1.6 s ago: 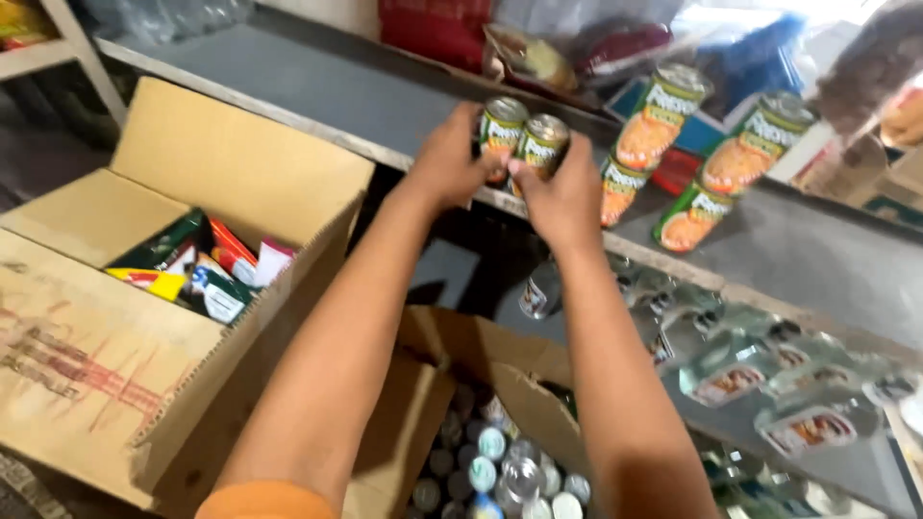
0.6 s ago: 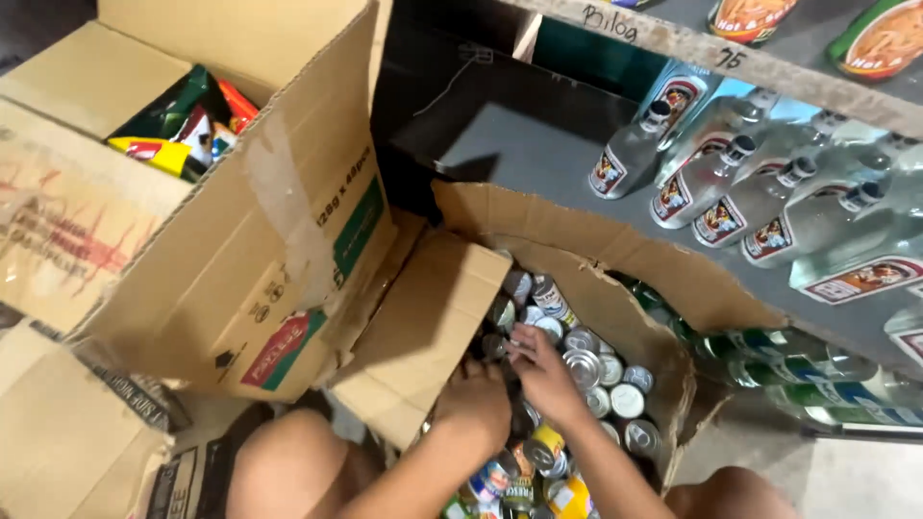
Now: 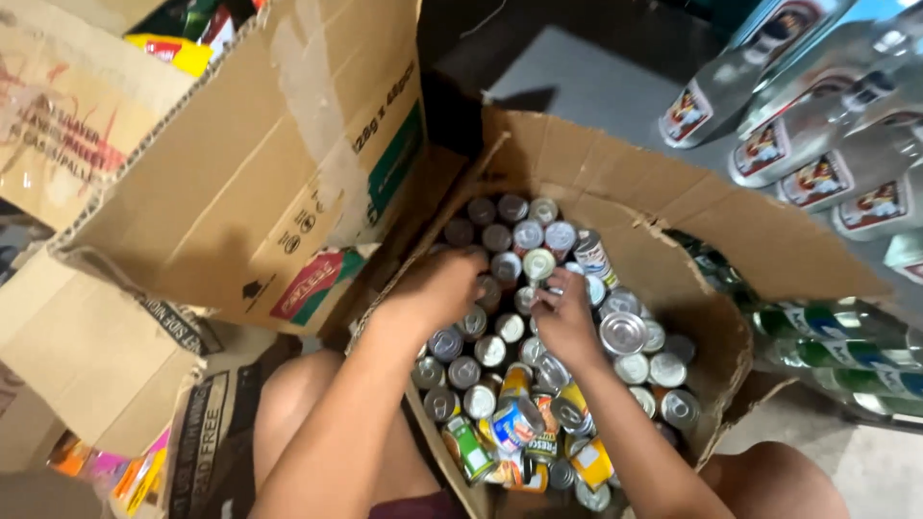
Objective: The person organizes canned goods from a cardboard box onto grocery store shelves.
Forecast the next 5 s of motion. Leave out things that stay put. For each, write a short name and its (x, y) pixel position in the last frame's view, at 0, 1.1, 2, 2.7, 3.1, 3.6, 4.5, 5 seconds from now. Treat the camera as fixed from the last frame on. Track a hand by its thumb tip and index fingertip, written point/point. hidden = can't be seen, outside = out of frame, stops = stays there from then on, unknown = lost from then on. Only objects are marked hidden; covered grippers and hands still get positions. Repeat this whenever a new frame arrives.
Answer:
green Fresca tuna can: (538, 267) (543, 272) (530, 279) (519, 267) (503, 271) (496, 258) (464, 235) (551, 307)
left hand: (474, 288)/(474, 273) (511, 264)/(524, 249) (537, 303)/(541, 256) (524, 291)/(529, 241) (510, 289)/(519, 248) (503, 281)/(511, 241) (472, 225)/(471, 202) (554, 255)/(536, 250)
right hand: (537, 305)/(552, 274) (534, 279)/(555, 261) (572, 273)/(563, 256) (591, 323)/(606, 299) (512, 335)/(520, 288) (499, 347)/(498, 300) (547, 295)/(556, 267) (569, 272)/(536, 272)

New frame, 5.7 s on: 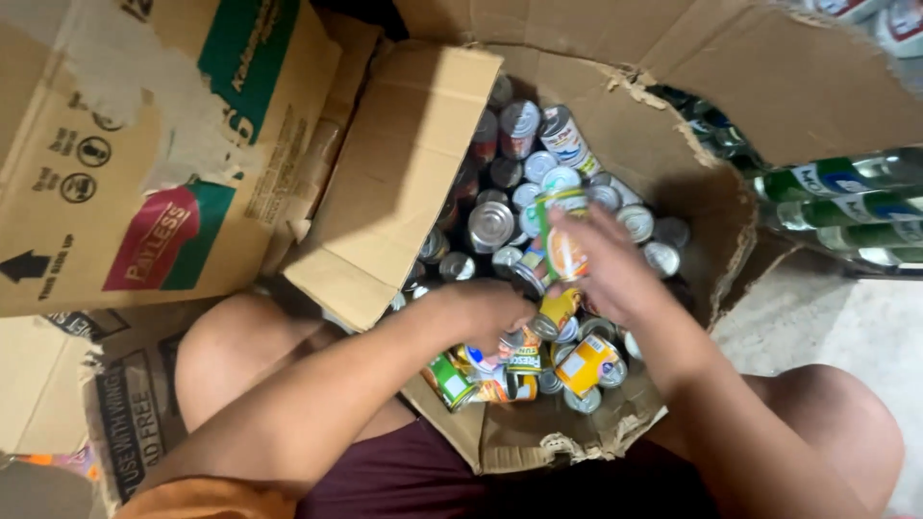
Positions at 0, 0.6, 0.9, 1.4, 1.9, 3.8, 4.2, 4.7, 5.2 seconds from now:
green Fresca tuna can: (565, 236) (555, 246) (565, 247) (570, 246) (566, 232) (564, 320) hidden hidden hidden
green Fresca tuna can: (522, 350) (522, 350) (525, 361) (530, 378) (499, 227) (555, 237) hidden hidden hidden
blue can with red logo: (483, 350) (476, 275) (462, 340) stops
left hand: (489, 357)/(513, 326) (498, 352)/(511, 322) (511, 382)/(516, 319) (541, 376)/(510, 361) (498, 182)/(485, 272) (581, 246)/(575, 150) unknown
right hand: (571, 203)/(560, 213) (545, 222)/(536, 222) (581, 203)/(539, 224) (613, 205)/(550, 217) (536, 263)/(539, 201) (572, 282)/(600, 221) unknown

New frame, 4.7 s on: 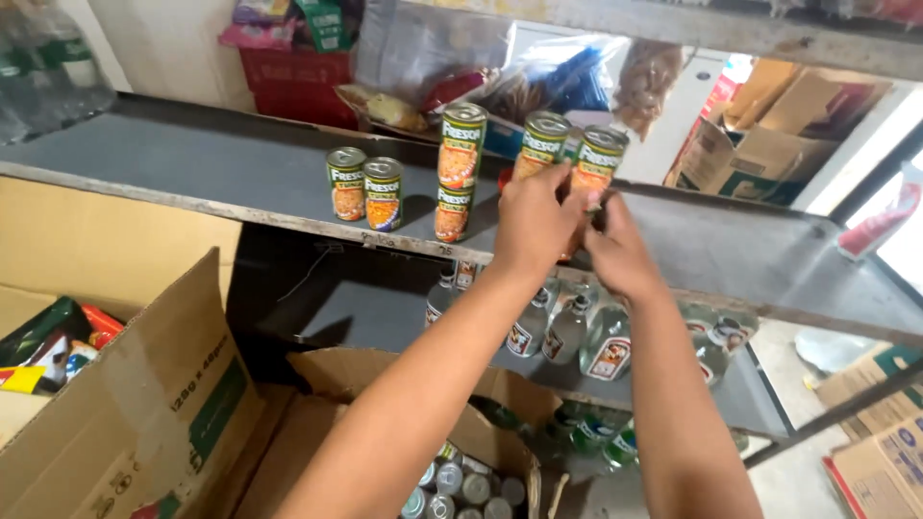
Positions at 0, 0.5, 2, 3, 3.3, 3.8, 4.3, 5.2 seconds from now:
green Fresca caldereta tuna can: outside outside outside (387, 502) (389, 502) (391, 492) (393, 502) (404, 506)
torn cardboard box with folding flap: (425, 454) (425, 454) outside (373, 486) stops
left hand: (589, 194)/(575, 178) (580, 216)/(571, 198) outside outside/(386, 499) outside/(395, 492) (402, 516)/(402, 491) (402, 516)/(395, 494) (406, 516)/(398, 498)
right hand: (577, 221)/(578, 187) (580, 213)/(580, 193) outside (399, 494)/(388, 487) (399, 493)/(394, 497) (415, 471)/(402, 481) (410, 471)/(405, 478) (422, 471)/(408, 478)

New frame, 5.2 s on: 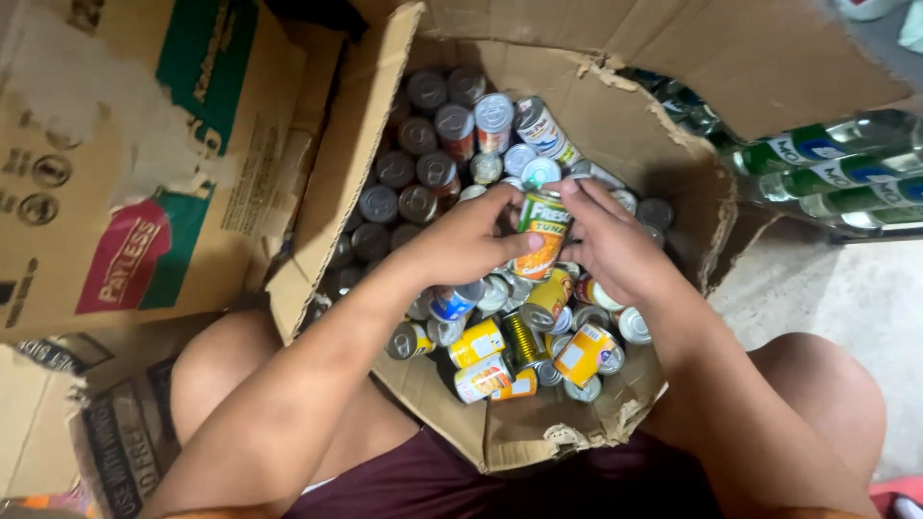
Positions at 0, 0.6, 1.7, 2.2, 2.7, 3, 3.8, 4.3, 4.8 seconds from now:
green Fresca caldereta tuna can: (541, 235) (537, 237) (500, 257) (421, 207) (368, 195) (367, 167) (362, 147) (358, 139) (398, 156)
torn cardboard box with folding flap: (505, 252) (505, 252) (505, 252) (468, 304) (430, 386) (459, 380) (415, 375) (424, 378) (440, 369)
red and yellow can: hidden hidden (597, 257) (608, 258) (619, 283) hidden hidden hidden hidden
left hand: (540, 243)/(528, 214) (545, 249)/(530, 223) (511, 279)/(495, 220) (437, 226)/(411, 169) (387, 202)/(385, 126) (389, 175)/(352, 123) (391, 153)/(344, 92) (388, 140)/(333, 78) (426, 154)/(375, 89)
right hand: (572, 187)/(545, 190) (579, 194)/(547, 197) (602, 280)/(602, 227) (627, 274)/(610, 218) (604, 292)/(626, 247) (547, 284)/(560, 243) (438, 346)/(414, 280) (443, 306)/(442, 238) (418, 299)/(419, 251)

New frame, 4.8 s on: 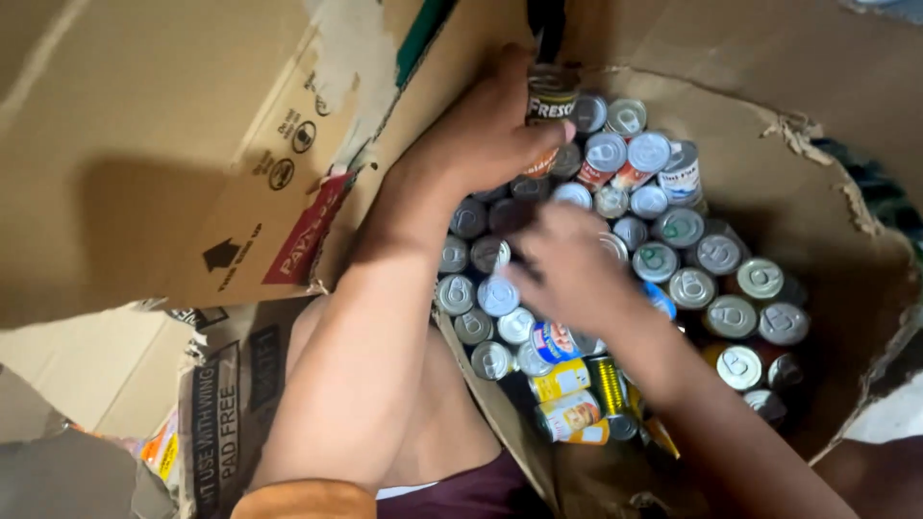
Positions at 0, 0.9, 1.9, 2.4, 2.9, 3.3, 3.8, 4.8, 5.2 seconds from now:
green Fresca caldereta tuna can: (548, 120) (538, 100) (538, 116) (535, 88) (546, 81) (548, 86) (546, 69) (536, 51) (540, 118)
green Fresca caldereta tuna can: (626, 118) (626, 118) (626, 118) (626, 118) (626, 118) (626, 118) (626, 118) (622, 111) (633, 139)
torn cardboard box with folding flap: (627, 281) (612, 267) (644, 284) (629, 297) (644, 295) (630, 300) (627, 286) (626, 285) (598, 308)
red-labelled can with silver lid: (601, 160) (601, 160) (601, 160) (601, 160) (601, 160) (614, 165) (617, 172) (585, 191) (585, 191)
left hand: (566, 128)/(534, 62) (555, 119)/(518, 44) (560, 129)/(520, 61) (556, 105)/(511, 42) (573, 92)/(521, 30) (576, 97)/(530, 33) (571, 84)/(520, 20) (566, 72)/(514, 4) (565, 114)/(544, 62)
right hand: (511, 268)/(521, 223) (493, 348)/(468, 309) (506, 283)/(538, 237) (496, 277)/(529, 230) (554, 230)/(585, 181) (610, 210)/(608, 169) (602, 227)/(610, 186) (600, 138)/(612, 107) (680, 117)/(692, 87)

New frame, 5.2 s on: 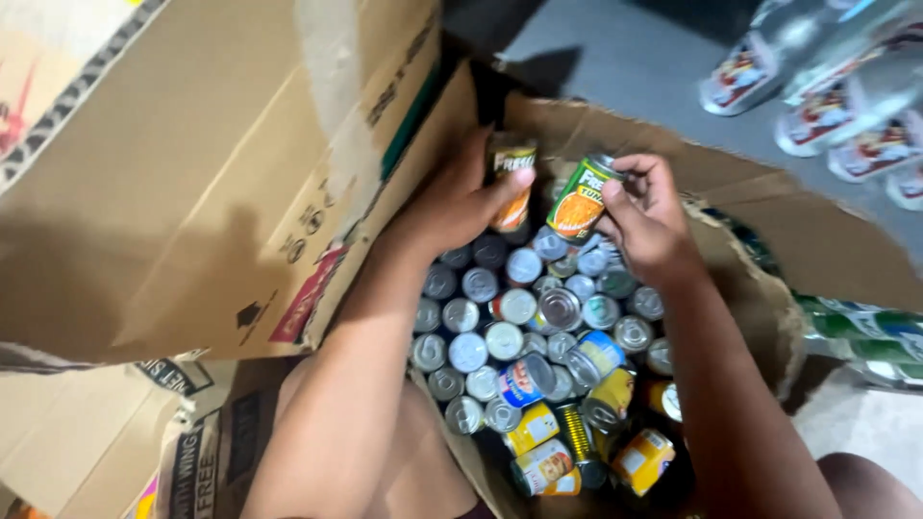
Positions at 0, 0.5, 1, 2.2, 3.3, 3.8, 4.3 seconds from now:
green Fresca caldereta tuna can: (511, 182) (548, 225) (541, 231) hidden hidden hidden hidden
green Fresca caldereta tuna can: (583, 199) (656, 155) (601, 139) hidden hidden hidden hidden
left hand: (531, 179)/(512, 141) (564, 226)/(566, 194) (564, 236)/(569, 191) unknown
right hand: (613, 185)/(619, 164) (707, 131)/(682, 105) (637, 127)/(638, 85) unknown

